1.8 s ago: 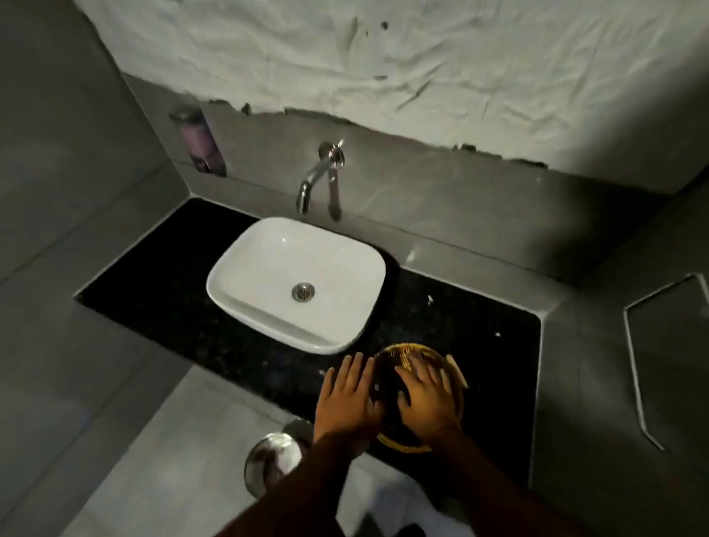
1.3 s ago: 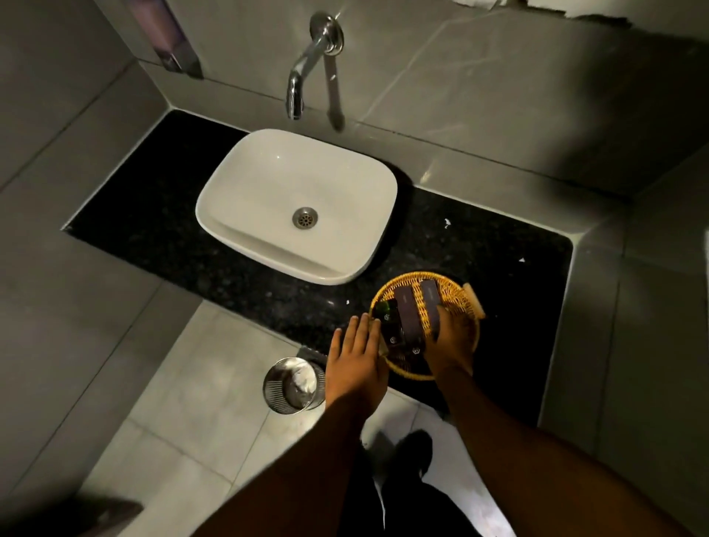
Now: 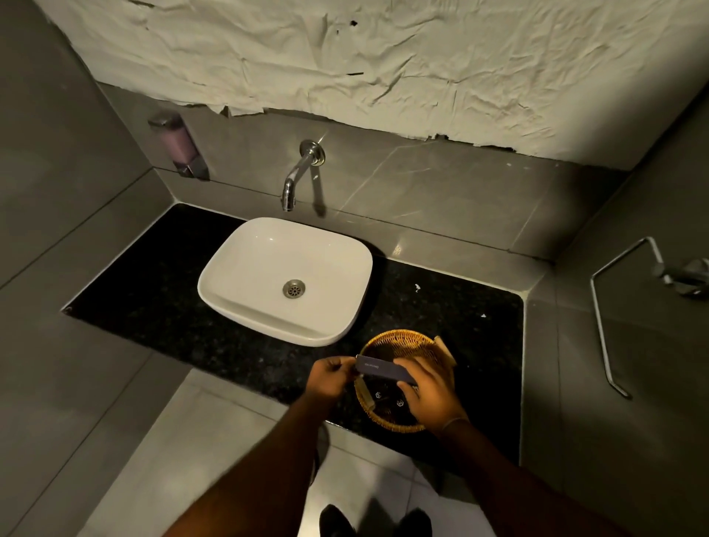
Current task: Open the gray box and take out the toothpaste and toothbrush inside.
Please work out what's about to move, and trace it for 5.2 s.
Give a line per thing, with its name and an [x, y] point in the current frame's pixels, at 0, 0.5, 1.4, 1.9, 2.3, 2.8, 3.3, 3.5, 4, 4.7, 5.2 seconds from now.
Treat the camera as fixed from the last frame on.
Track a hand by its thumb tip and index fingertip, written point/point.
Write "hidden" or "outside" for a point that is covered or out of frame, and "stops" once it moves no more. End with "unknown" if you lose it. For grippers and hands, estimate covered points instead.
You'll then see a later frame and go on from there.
gray box: [388, 370] [382, 366] [386, 371] [391, 371] [382, 357] [389, 355] [391, 369] [388, 369] [389, 357] [359, 329] [359, 327]
white toothbrush: hidden hidden hidden hidden hidden hidden hidden hidden hidden [431, 375] [413, 388]
small toothpaste tube: hidden hidden hidden hidden hidden hidden hidden [424, 369] [430, 370] [442, 364] [404, 372]
left hand: [352, 368]/[358, 372] [348, 364]/[360, 363] [355, 368]/[363, 368] [355, 356]/[366, 357] [362, 353]/[361, 339] [374, 385]/[377, 372] [384, 378]/[371, 361] [379, 375]/[370, 358] [385, 366]/[375, 354] [343, 364]/[343, 345] [363, 341]/[371, 347]
right hand: [402, 379]/[396, 359] [399, 376]/[392, 355] [404, 378]/[396, 358] [404, 386]/[399, 364] [375, 353]/[380, 348] [422, 323]/[408, 338] [424, 361]/[434, 341] [423, 362]/[426, 344] [429, 345]/[427, 339] [462, 323]/[445, 332] [377, 310]/[372, 317]

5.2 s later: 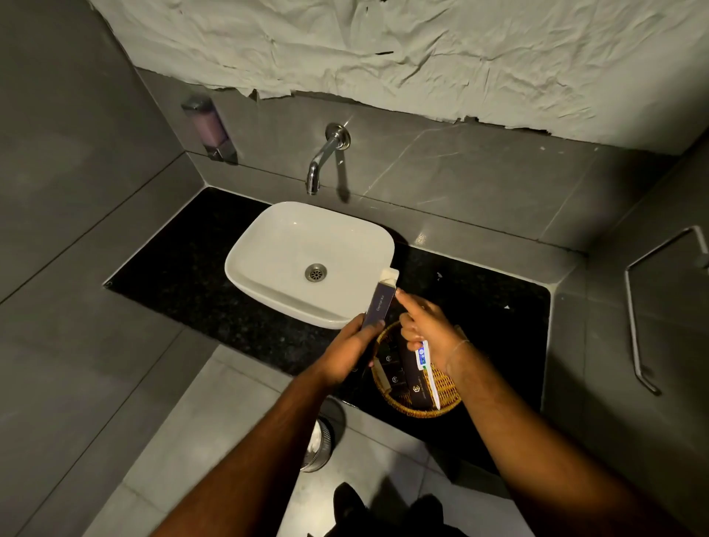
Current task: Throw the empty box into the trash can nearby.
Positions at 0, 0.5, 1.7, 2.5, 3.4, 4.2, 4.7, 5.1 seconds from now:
gray box: [378, 310] [377, 345] [382, 361] [374, 374] [383, 367] [409, 338] [373, 340] [267, 411]
white toothbrush: [430, 373] [433, 382] [449, 398] [455, 406] hidden hidden hidden hidden
small toothpaste tube: [421, 357] [423, 366] [439, 382] [439, 389] [426, 363] [440, 371] [408, 370] [347, 373]
left hand: [381, 324]/[389, 330] [380, 316]/[400, 336] [385, 326]/[401, 361] [381, 330]/[397, 362] [358, 318]/[373, 334] [371, 315]/[390, 322] [373, 348]/[374, 357] [276, 421]/[270, 419]
right hand: [397, 295]/[391, 301] [389, 315]/[387, 316] [398, 331]/[397, 333] [393, 344]/[391, 341] [391, 356]/[418, 379] [409, 373]/[427, 378] [378, 377]/[391, 370] [320, 379]/[330, 374]

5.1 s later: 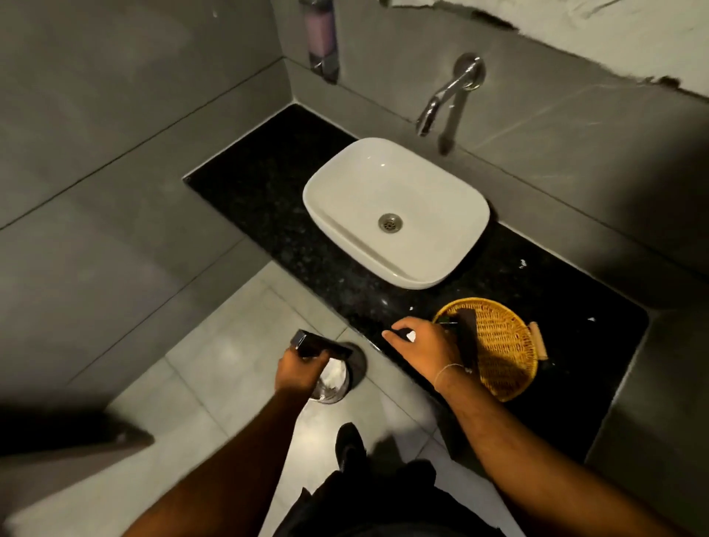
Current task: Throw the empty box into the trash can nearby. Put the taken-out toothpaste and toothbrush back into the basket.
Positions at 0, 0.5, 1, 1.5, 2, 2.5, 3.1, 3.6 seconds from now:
gray box: [320, 345] [301, 360] hidden hidden hidden hidden hidden hidden
white toothbrush: hidden hidden [438, 373] [486, 359] [480, 341] [498, 347] stops
small toothpaste tube: [411, 335] [414, 348] [441, 320] [486, 339] [532, 358] [523, 361] [513, 364] [508, 356]
left hand: [328, 357]/[321, 353] [298, 365]/[284, 356] [337, 325]/[341, 320] [490, 363]/[488, 350] [478, 344]/[481, 345] [495, 351]/[500, 357] [496, 358]/[494, 369] [494, 349]/[488, 362]
right hand: [383, 333]/[392, 331] [392, 339]/[407, 358] [423, 305]/[420, 326] [526, 294]/[501, 313] [540, 333]/[529, 334] [514, 364]/[523, 345] [510, 360]/[505, 359] [515, 364]/[508, 375]

